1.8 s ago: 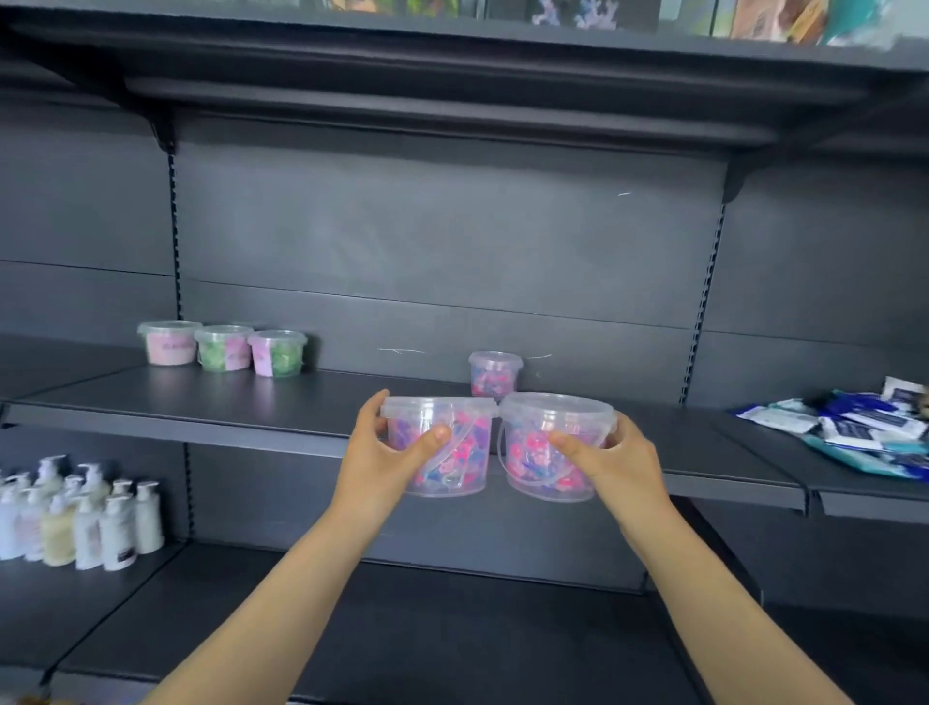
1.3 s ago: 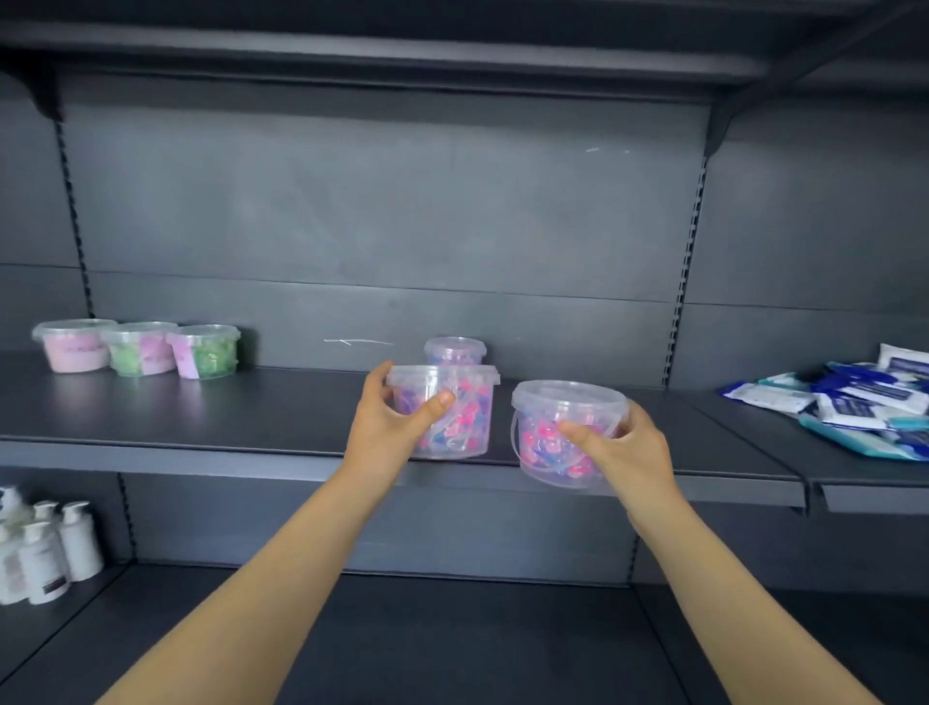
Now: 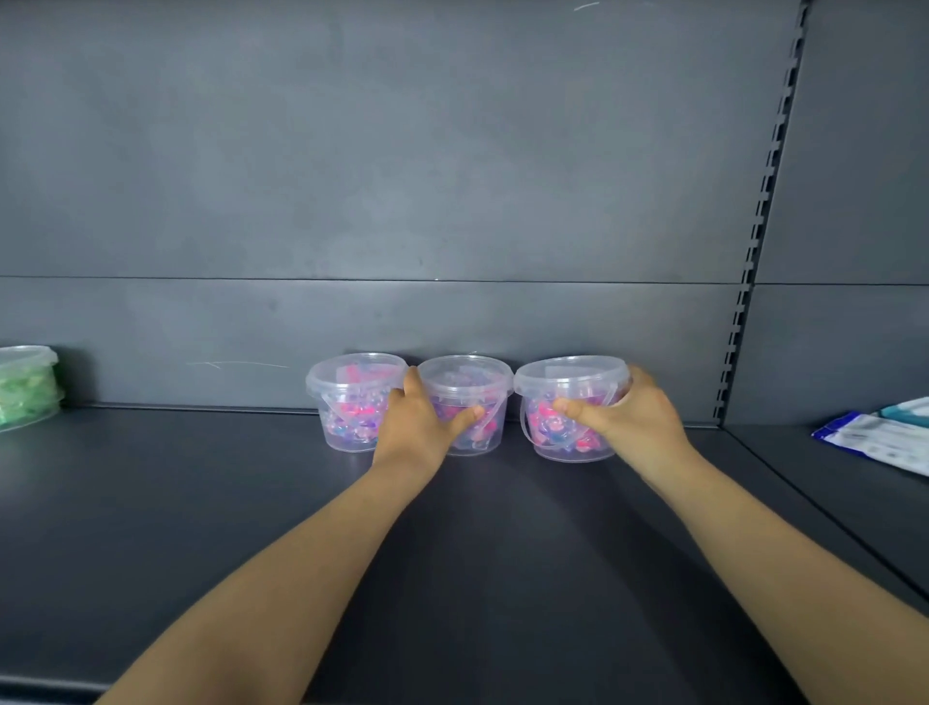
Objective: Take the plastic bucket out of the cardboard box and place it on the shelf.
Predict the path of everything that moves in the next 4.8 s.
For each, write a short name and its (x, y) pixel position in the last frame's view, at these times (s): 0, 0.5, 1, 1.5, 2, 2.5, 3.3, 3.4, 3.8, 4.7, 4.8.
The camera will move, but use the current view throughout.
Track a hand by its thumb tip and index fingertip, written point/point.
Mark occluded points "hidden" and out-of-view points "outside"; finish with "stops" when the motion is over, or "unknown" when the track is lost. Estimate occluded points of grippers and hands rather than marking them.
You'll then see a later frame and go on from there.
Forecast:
left hand: (480, 406)/(417, 370) (471, 408)/(413, 373) (281, 511)/(275, 458) unknown
right hand: (550, 404)/(587, 375) (540, 421)/(567, 383) (549, 551)/(588, 528) unknown

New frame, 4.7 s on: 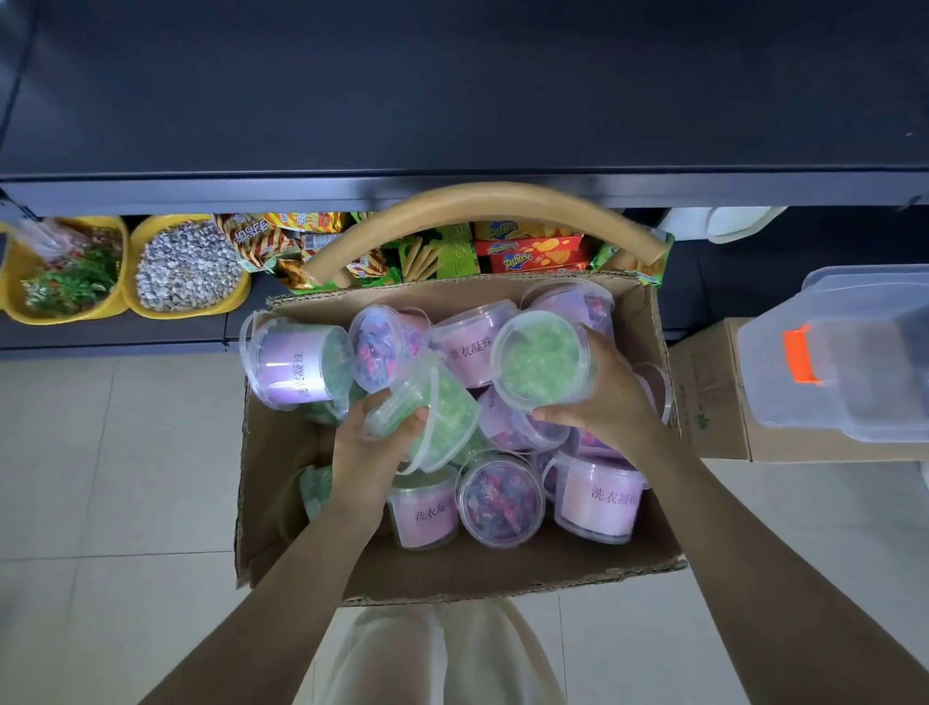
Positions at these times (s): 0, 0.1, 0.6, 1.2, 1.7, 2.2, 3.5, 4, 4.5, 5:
clear bucket of green pods: (427, 416) (419, 417) (174, 384) hidden hidden hidden hidden hidden hidden hidden
clear bucket of green pods: (543, 360) (541, 357) (395, 318) hidden hidden hidden hidden hidden hidden hidden
left hand: (420, 410)/(394, 389) (407, 409)/(386, 389) (153, 384)/(84, 357) unknown
right hand: (533, 412)/(572, 326) (525, 398)/(560, 340) (380, 331)/(405, 283) unknown

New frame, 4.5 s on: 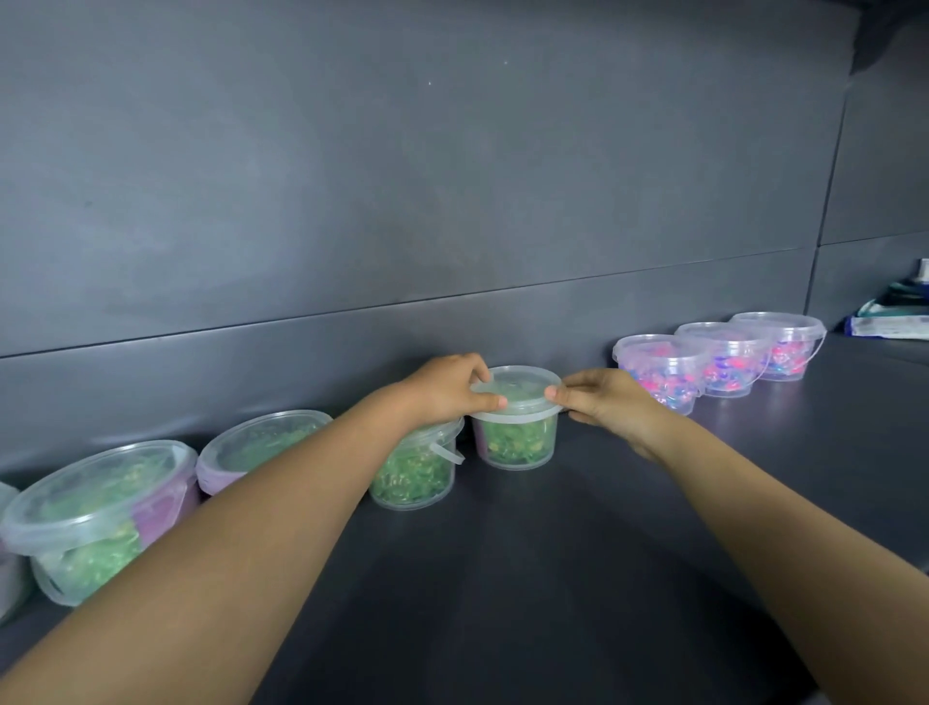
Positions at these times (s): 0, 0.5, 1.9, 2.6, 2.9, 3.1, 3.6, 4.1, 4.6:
left hand: (505, 401)/(488, 380) (408, 420)/(391, 397) unknown
right hand: (543, 391)/(548, 393) (572, 458)/(577, 393) unknown

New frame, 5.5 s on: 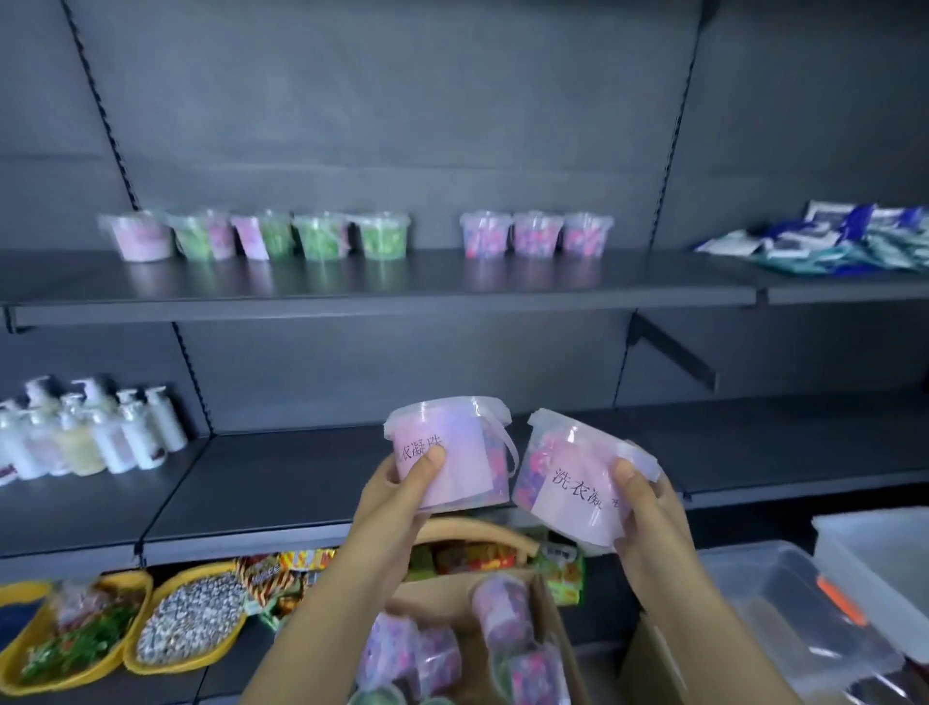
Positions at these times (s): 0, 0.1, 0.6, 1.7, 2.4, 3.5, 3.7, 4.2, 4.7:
pink-labelled bucket of pink and blue pods: (581, 478) (626, 461) (728, 388) (662, 242) (629, 241) stops
pink-labelled bucket of pink and blue pods: (450, 454) (476, 440) (611, 379) (585, 225) (590, 212) (488, 231) (457, 234) (444, 238) (439, 233)
left hand: (446, 455)/(445, 454) (472, 437)/(471, 429) (655, 381)/(576, 370) (603, 213)/(547, 204) (606, 209)/(566, 201) (515, 235)/(454, 209) (481, 230)/(422, 211) (440, 248)/(418, 238) (434, 243)/(417, 241)
right hand: (605, 468)/(604, 442) (669, 438)/(658, 422) (797, 366)/(790, 352) (664, 216)/(702, 207) (631, 236)/(655, 220) (510, 220)/(508, 220) (474, 222)/(474, 226) (458, 225)/(458, 233) (453, 226)/(462, 240)

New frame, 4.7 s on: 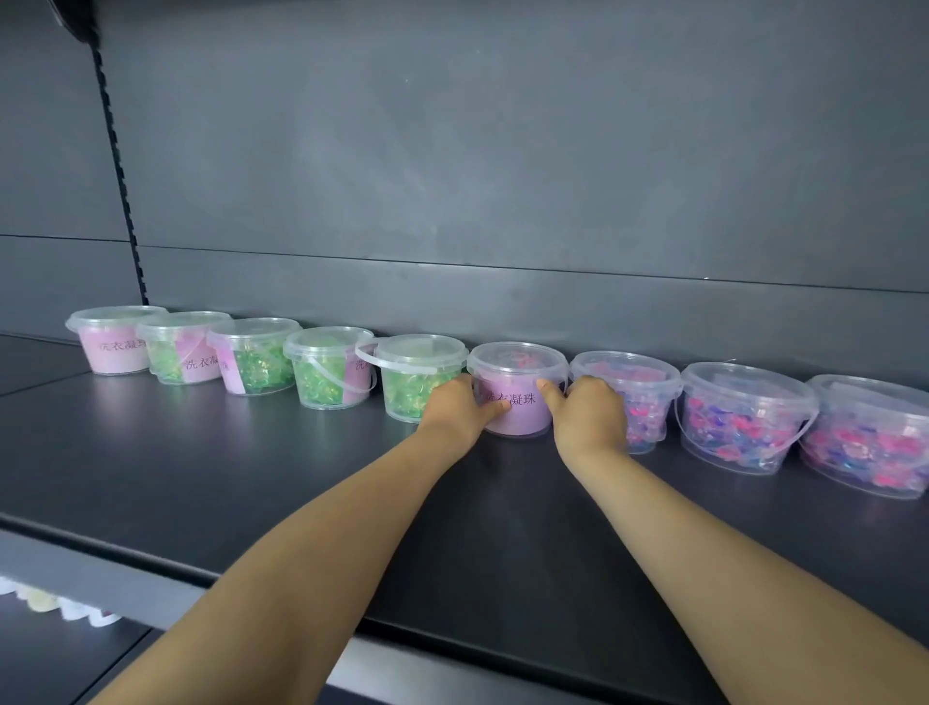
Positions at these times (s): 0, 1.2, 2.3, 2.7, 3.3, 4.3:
right hand: (546, 378)/(562, 407) outside/(571, 565) unknown

